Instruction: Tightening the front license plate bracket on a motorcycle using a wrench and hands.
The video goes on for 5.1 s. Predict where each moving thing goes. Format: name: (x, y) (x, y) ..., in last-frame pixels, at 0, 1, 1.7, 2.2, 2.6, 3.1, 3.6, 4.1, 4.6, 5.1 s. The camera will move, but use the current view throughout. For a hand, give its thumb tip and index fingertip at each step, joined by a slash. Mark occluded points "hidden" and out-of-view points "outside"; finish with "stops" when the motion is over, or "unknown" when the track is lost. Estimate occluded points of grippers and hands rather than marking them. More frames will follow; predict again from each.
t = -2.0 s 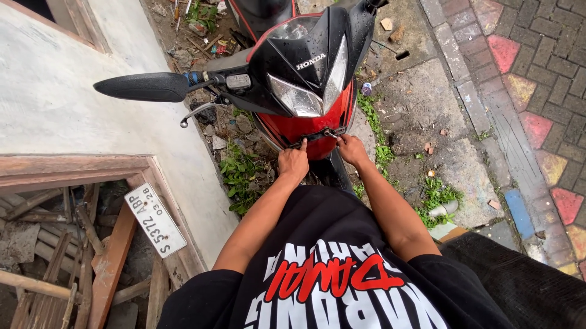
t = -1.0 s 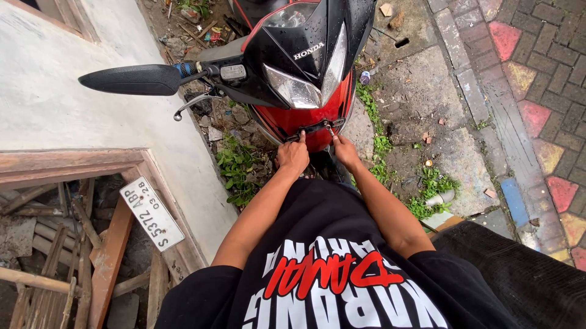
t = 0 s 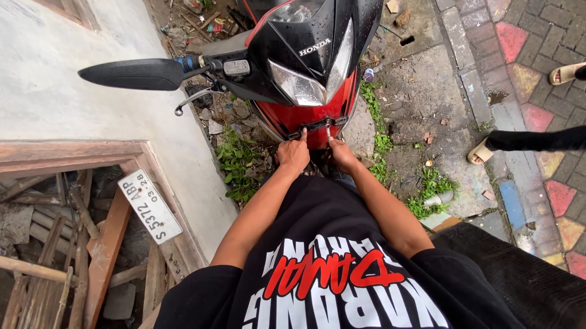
small silver wrench: (329, 133) (328, 132) (335, 127) (337, 133) (335, 132) (338, 125) (330, 126) (335, 129) (336, 123) (328, 128)
right hand: (329, 137)/(322, 146) (328, 133)/(318, 145) (334, 129)/(331, 136) (334, 135)/(340, 141) (336, 134)/(339, 139) (338, 127)/(344, 133) (328, 131)/(324, 140) (337, 134)/(336, 138) (338, 126)/(344, 130) (329, 132)/(320, 143)

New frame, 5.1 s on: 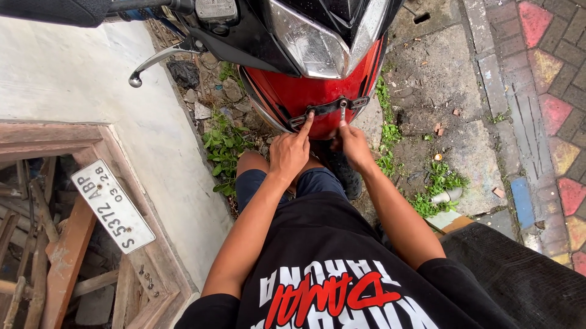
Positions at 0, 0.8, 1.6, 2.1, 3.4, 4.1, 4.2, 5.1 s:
small silver wrench: (342, 115) (352, 114) (342, 113) (350, 112) (335, 138) (353, 109) (351, 107) (332, 130)
left hand: (305, 138)/(312, 113) (304, 139)/(312, 114) (303, 138)/(312, 113) (301, 138)/(310, 113) (308, 139)/(310, 119) (308, 135)/(311, 113) (307, 136)/(310, 114) (296, 138)/(295, 115)
right hand: (343, 121)/(331, 135) (355, 120)/(360, 129) (341, 118)/(329, 130) (353, 117)/(348, 126) (335, 143)/(323, 155) (355, 112)/(363, 119) (352, 110)/(363, 119) (331, 132)/(339, 140)

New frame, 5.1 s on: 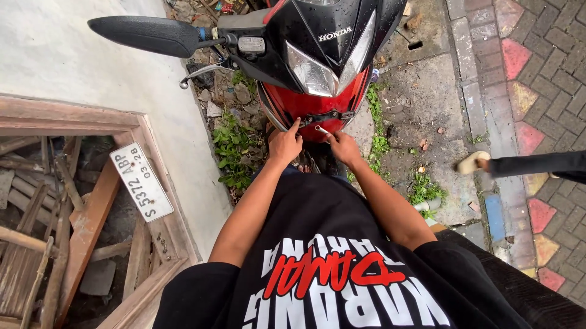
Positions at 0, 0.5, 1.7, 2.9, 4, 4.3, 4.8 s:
small silver wrench: (326, 133) (349, 121) (331, 126) (341, 121) stops
left hand: (298, 136)/(298, 118) (311, 137)/(312, 120) (317, 138)/(324, 120) (316, 141)/(324, 119) stops
right hand: (325, 134)/(331, 141) (351, 125)/(348, 129) (329, 131)/(323, 131) (341, 122)/(343, 131) (340, 121)/(344, 131) (337, 121)/(339, 135) (338, 124)/(333, 138)

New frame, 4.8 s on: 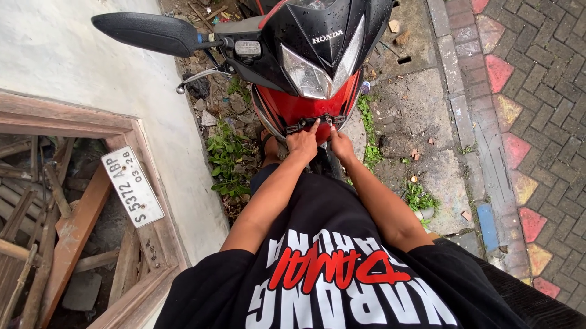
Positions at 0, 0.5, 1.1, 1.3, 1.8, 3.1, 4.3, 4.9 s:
right hand: (330, 126)/(326, 139) (332, 122)/(344, 130) (325, 126)/(319, 141) (329, 124)/(332, 138) (328, 122)/(339, 138) (332, 122)/(340, 134) (332, 127)/(335, 137) (334, 124)/(343, 133)

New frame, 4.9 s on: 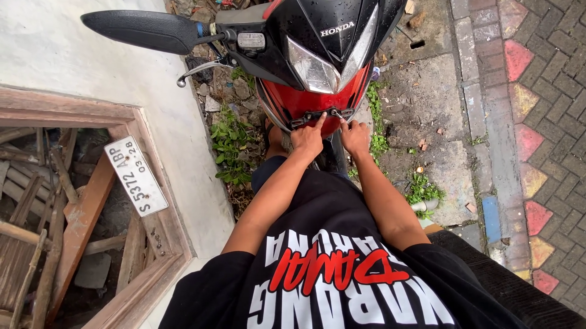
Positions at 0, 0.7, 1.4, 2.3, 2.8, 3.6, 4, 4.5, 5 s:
small silver wrench: (341, 118) (337, 119) (338, 119) (323, 125) (319, 119) (321, 129) (316, 126) (316, 120) (316, 118)
left hand: (316, 139)/(322, 114) (317, 139)/(323, 114) (317, 140)/(323, 115) (300, 122)/(300, 116) stops
right hand: (340, 119)/(349, 128) (338, 120)/(334, 133) (337, 121)/(335, 134) (324, 126)/(336, 131) (320, 121)/(334, 125) (320, 130)/(324, 137) (316, 128)/(326, 136) (318, 122)/(331, 124) (318, 121)/(330, 122)

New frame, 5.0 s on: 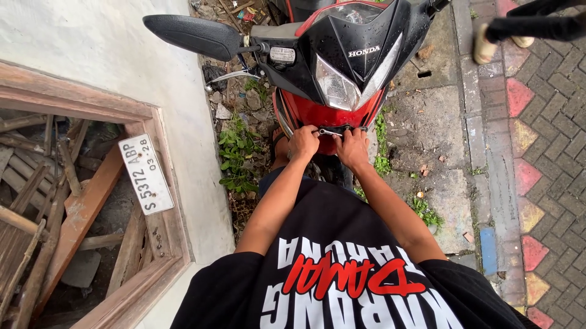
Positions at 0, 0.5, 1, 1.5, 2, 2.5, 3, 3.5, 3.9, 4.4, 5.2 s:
right hand: (333, 136)/(345, 139) (334, 137)/(340, 136) (326, 141)/(330, 148) (327, 146)/(329, 150) (333, 139)/(338, 139) (322, 142)/(315, 144) (329, 139)/(334, 146) (322, 139)/(313, 153) (328, 140)/(329, 146) (329, 139)/(335, 149) (325, 138)/(326, 144)

